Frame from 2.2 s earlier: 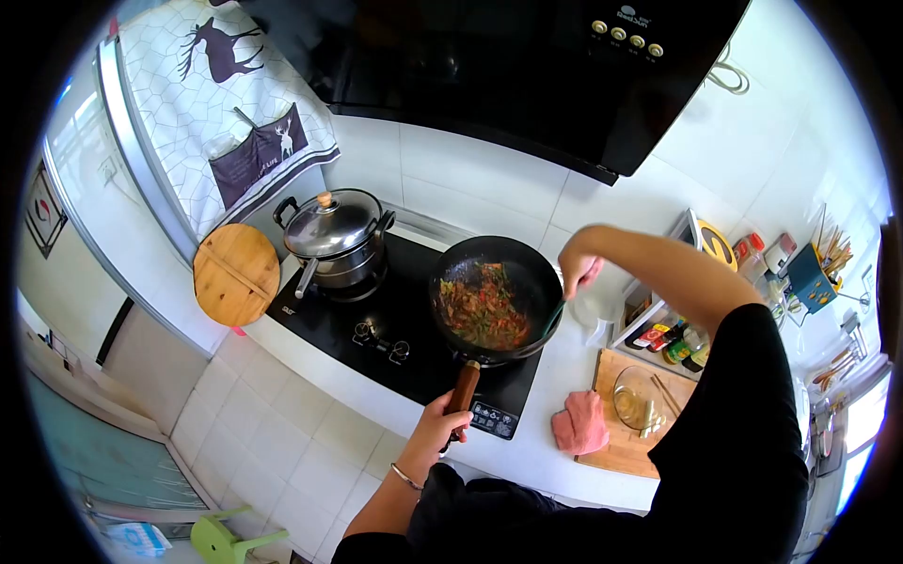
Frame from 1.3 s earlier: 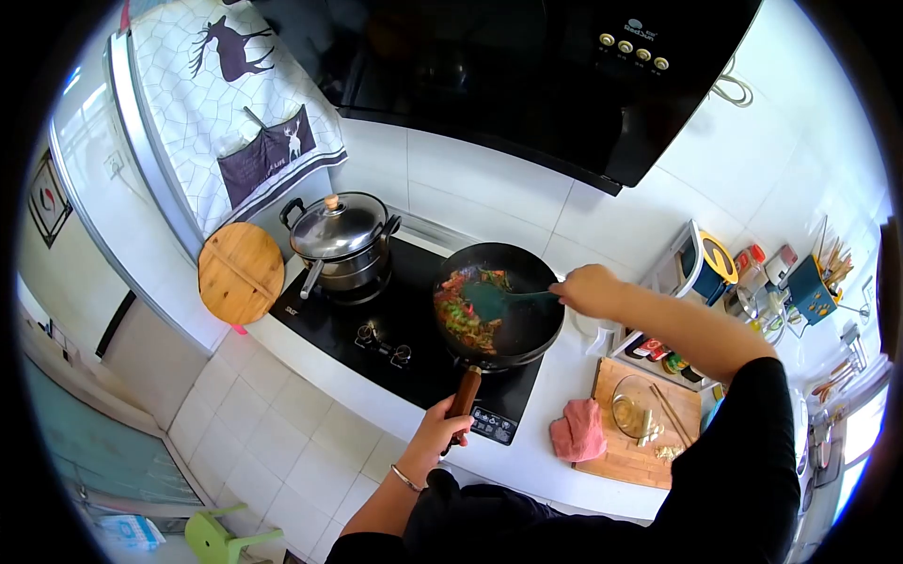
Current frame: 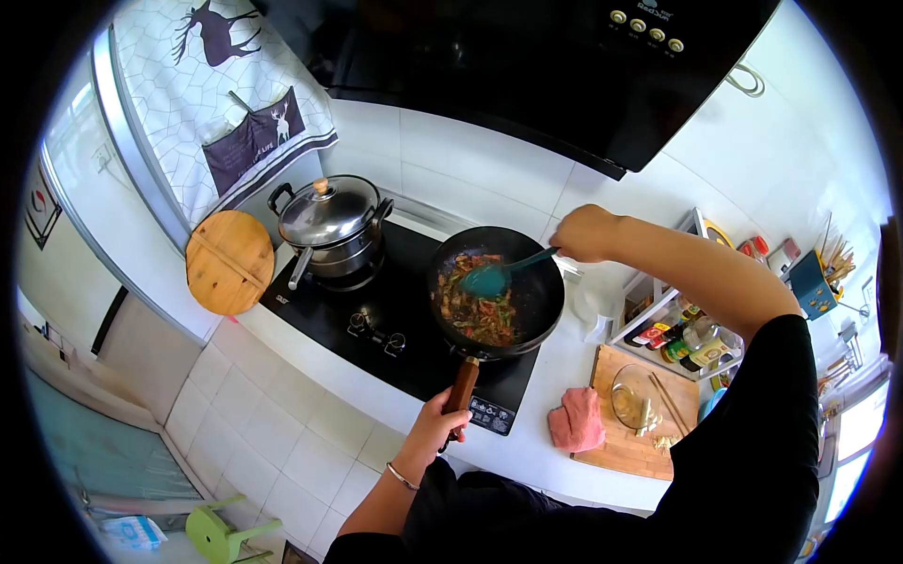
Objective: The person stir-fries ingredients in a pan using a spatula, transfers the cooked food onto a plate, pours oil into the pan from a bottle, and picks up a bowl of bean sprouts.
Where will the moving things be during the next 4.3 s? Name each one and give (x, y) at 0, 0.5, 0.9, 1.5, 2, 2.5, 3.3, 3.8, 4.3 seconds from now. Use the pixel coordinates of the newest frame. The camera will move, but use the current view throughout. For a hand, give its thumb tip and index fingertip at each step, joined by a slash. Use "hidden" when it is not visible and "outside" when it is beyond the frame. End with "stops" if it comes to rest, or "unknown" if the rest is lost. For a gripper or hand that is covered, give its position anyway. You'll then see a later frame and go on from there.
teal spatula: (504, 272) (530, 312) (514, 289) (489, 286) (474, 246) (526, 310) (477, 254) (488, 290) (489, 304)
right hand: (560, 257)/(555, 253) (572, 297)/(584, 297) (535, 299)/(535, 297) (528, 286)/(541, 289) (523, 242)/(520, 236) (594, 306)/(581, 302) (516, 250)/(504, 248) (531, 283)/(522, 283) (525, 341)/(519, 317)

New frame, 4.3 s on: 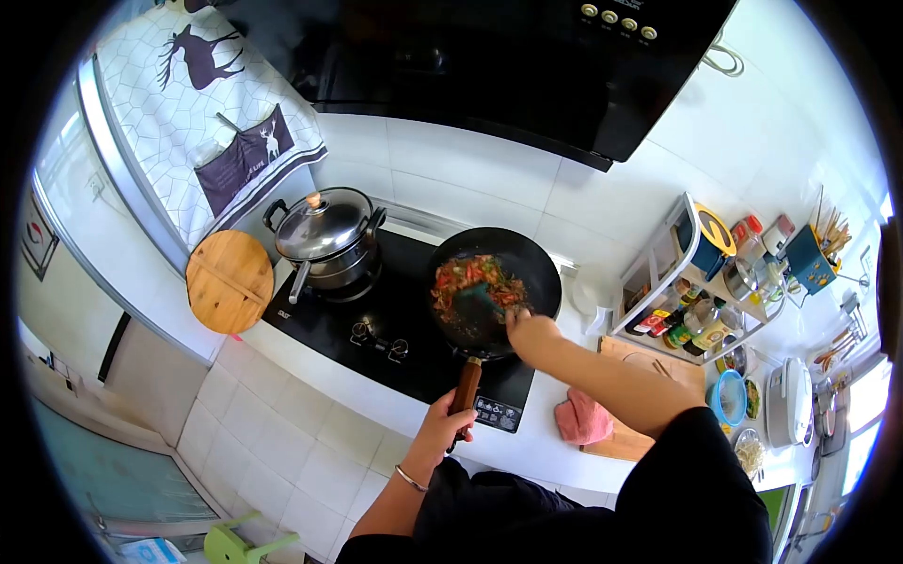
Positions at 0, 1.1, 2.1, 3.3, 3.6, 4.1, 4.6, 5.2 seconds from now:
teal spatula: (487, 303) (507, 285) (558, 269) (499, 254) (516, 299) (497, 262) (501, 342) (505, 293)
crumpled white tissue: hidden hidden hidden hidden hidden (339, 394) (311, 356) (314, 352)
left hand: (476, 415)/(473, 393) (474, 413)/(468, 389) (471, 413)/(467, 389) (463, 413)/(460, 392) (439, 399)/(451, 393) (349, 393)/(343, 390) (301, 356)/(298, 355) (457, 385)/(469, 387)
right hand: (526, 337)/(518, 314) (531, 291)/(531, 293) (566, 264)/(576, 265) (541, 295)/(532, 276) (579, 314)/(567, 308) (549, 293)/(540, 277) (562, 353)/(546, 339) (555, 294)/(546, 292)

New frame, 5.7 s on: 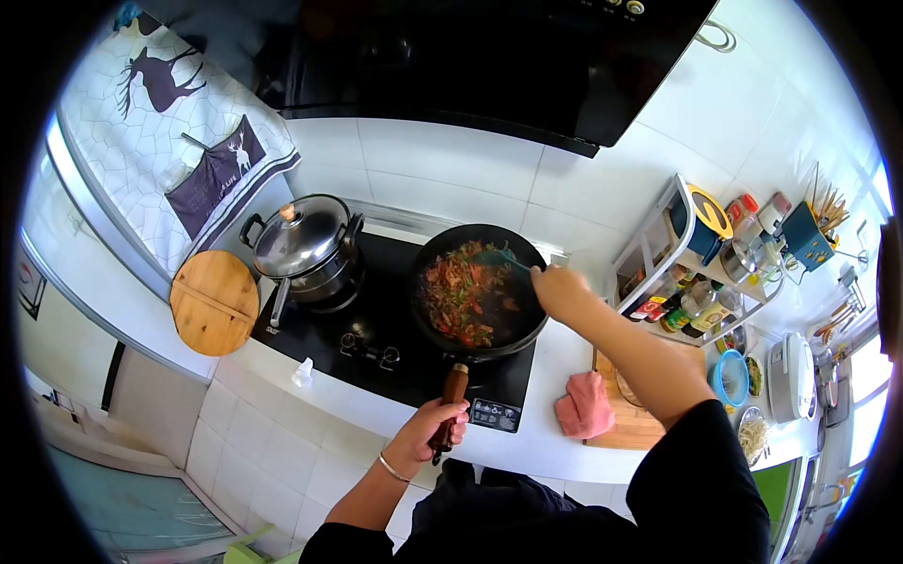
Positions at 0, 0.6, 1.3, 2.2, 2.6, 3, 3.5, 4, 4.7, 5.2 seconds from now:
teal spatula: (504, 258) (472, 310) (515, 339) (545, 284) (489, 285) (527, 320) (529, 257) (463, 294) (476, 254) (539, 296)
left hand: (465, 406)/(464, 407) (497, 398)/(491, 406) (397, 376)/(395, 364) (441, 384)/(463, 400) (480, 403)/(480, 401) stops
right hand: (540, 297)/(539, 280) (530, 327)/(515, 304) (575, 329)/(554, 319) (571, 273)/(578, 276) (522, 292)/(519, 289) (550, 304)/(563, 301) (553, 262)/(559, 261) (510, 269)/(501, 269) (523, 285)/(514, 266) (560, 285)/(571, 286)

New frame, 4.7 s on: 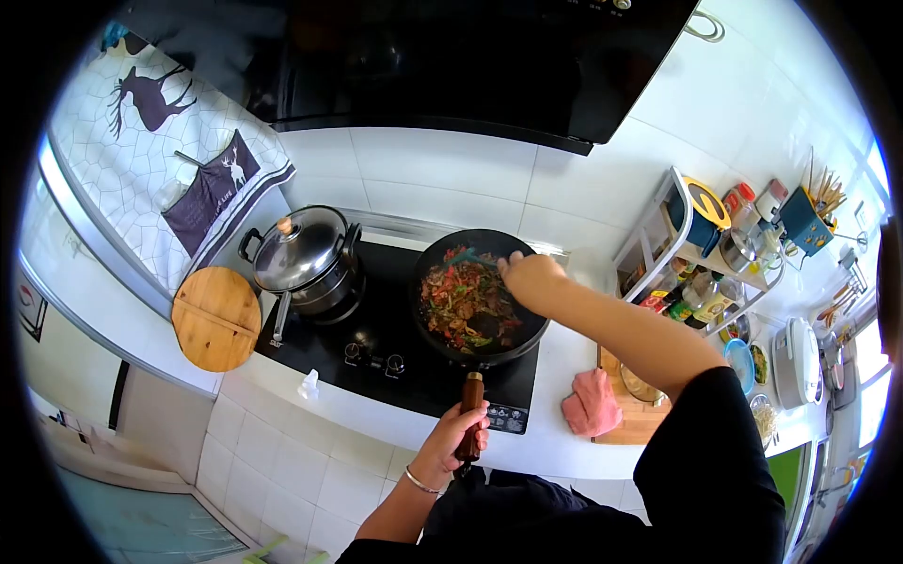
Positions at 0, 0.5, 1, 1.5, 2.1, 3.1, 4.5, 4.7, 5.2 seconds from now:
teal spatula: (476, 259) (540, 298) (492, 287) (510, 296) (458, 295) (508, 317) (507, 325) (507, 318) (504, 285)
right hand: (524, 289)/(514, 270) (561, 286)/(572, 286) (546, 276)/(552, 276) (552, 272)/(558, 283) (505, 275)/(499, 271) (559, 359)/(553, 336) (552, 364)/(547, 333) (567, 343)/(549, 327) (556, 283)/(562, 289)

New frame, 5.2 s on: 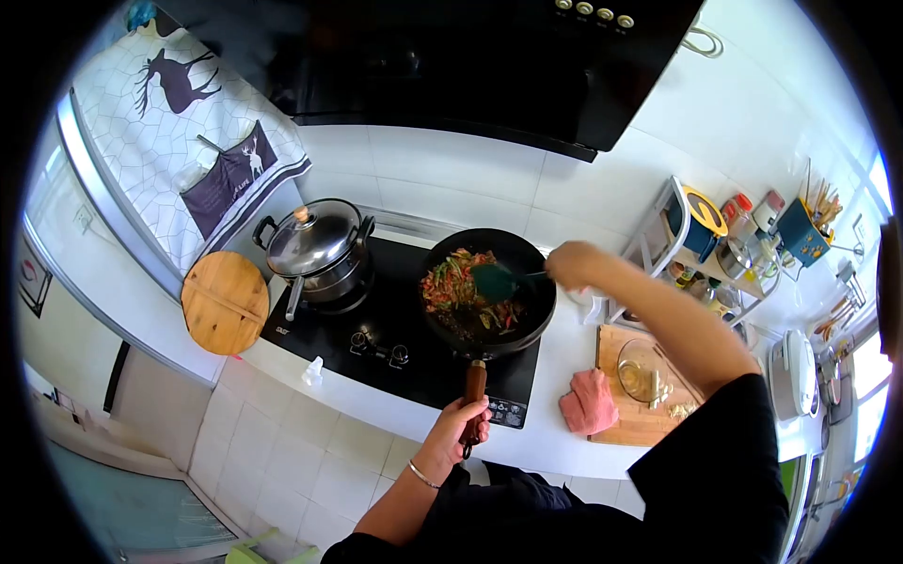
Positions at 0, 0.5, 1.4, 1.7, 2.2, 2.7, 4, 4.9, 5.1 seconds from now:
teal spatula: (509, 279) (503, 284) (536, 264) (461, 258) (523, 330) (468, 273) hidden hidden hidden
left hand: (485, 399)/(482, 403) (485, 395)/(485, 398) (485, 395)/(485, 398) (485, 396)/(486, 396) (484, 395)/(485, 397) (486, 396)/(487, 394) outside unknown
right hand: (559, 279)/(564, 285) (528, 291)/(529, 290) (554, 256)/(564, 255) (506, 243)/(499, 238) (581, 328)/(563, 319) (516, 308)/(508, 288) (726, 562)/(740, 552) unknown

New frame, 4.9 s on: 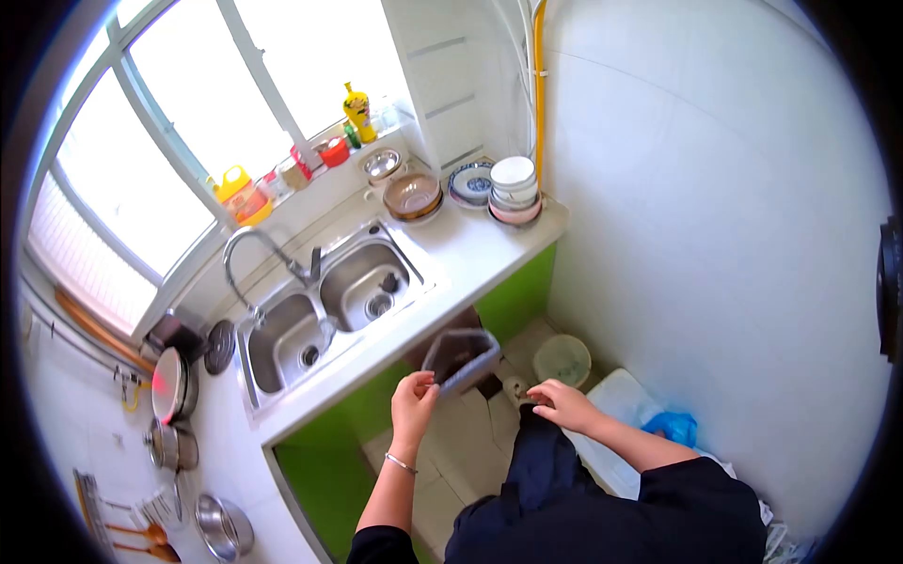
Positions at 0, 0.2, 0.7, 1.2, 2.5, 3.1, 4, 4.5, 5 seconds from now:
blue and white patterned plate: (476, 183) (476, 183) (478, 177) (419, 164) hidden hidden hidden hidden hidden
left hand: (435, 380)/(434, 380) (458, 242)/(459, 244) (465, 192)/(470, 199) (407, 193)/(417, 202) unknown
right hand: (534, 409)/(532, 401) (513, 334)/(506, 328) (527, 278)/(522, 279) (487, 254)/(481, 254) unknown

